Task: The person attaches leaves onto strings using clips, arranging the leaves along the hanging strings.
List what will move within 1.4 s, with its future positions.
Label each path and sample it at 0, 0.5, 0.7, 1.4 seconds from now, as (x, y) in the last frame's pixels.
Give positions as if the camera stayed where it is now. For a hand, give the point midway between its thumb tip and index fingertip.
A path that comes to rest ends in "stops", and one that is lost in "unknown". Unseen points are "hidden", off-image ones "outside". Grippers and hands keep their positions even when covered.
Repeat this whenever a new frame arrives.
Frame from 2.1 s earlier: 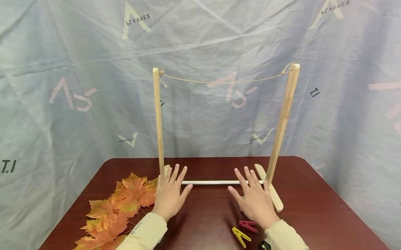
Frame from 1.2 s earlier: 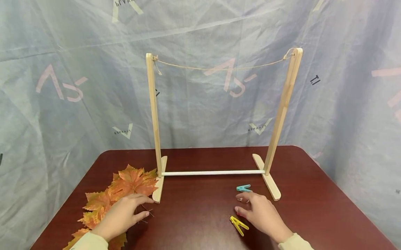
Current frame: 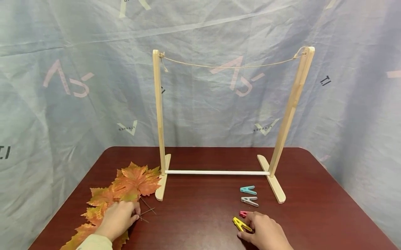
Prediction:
yellow clothespin: (241, 224) (239, 210) (237, 194) (226, 123)
orange maple leaf: (88, 235) (115, 232) (122, 225) (149, 178)
left hand: (148, 216) (154, 202) (158, 191) (184, 139)
right hand: (249, 230) (245, 211) (242, 193) (234, 120)

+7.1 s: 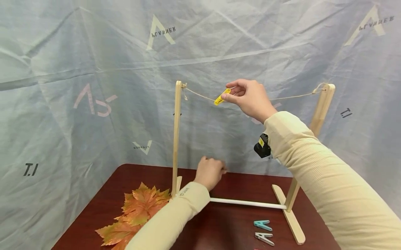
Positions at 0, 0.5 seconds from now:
left hand: (233, 170) (226, 138)

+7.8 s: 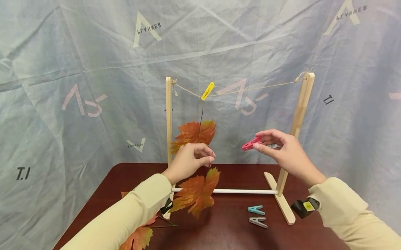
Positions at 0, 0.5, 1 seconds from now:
red clothespin: (251, 144) (247, 123) (243, 98)
orange maple leaf: (196, 192) (212, 170) (226, 152)
left hand: (222, 159) (233, 135) (239, 115)
right hand: (261, 141) (255, 120) (252, 95)

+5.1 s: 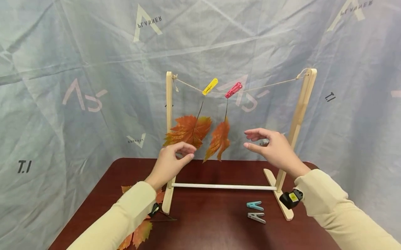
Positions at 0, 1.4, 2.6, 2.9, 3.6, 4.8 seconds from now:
gray clothespin: (256, 217) (256, 217) (256, 217) (257, 217) (257, 215) (257, 184)
orange maple leaf: (137, 234) (137, 234) (119, 222) (119, 221) (121, 219) (154, 222)
left hand: (203, 153) (174, 213) (171, 222) (171, 221) (170, 218) (189, 203)
right hand: (250, 138) (263, 192) (264, 214) (264, 217) (265, 216) (264, 182)

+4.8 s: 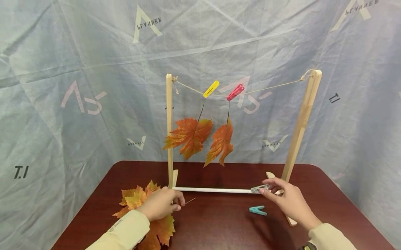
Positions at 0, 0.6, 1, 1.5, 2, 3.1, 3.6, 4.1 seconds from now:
gray clothespin: (260, 189) (263, 170) (266, 152) (271, 126) (270, 94) (265, 85) (261, 90) (260, 92)
orange maple leaf: (154, 230) (186, 225) (219, 211) (240, 190) (258, 165) (259, 145) (259, 142) (256, 141)
left hand: (190, 207) (216, 192) (238, 172) (255, 151) (267, 125) (263, 109) stops
right hand: (267, 186) (270, 167) (274, 149) (279, 123) (280, 92) (274, 80) (270, 84) (269, 85)

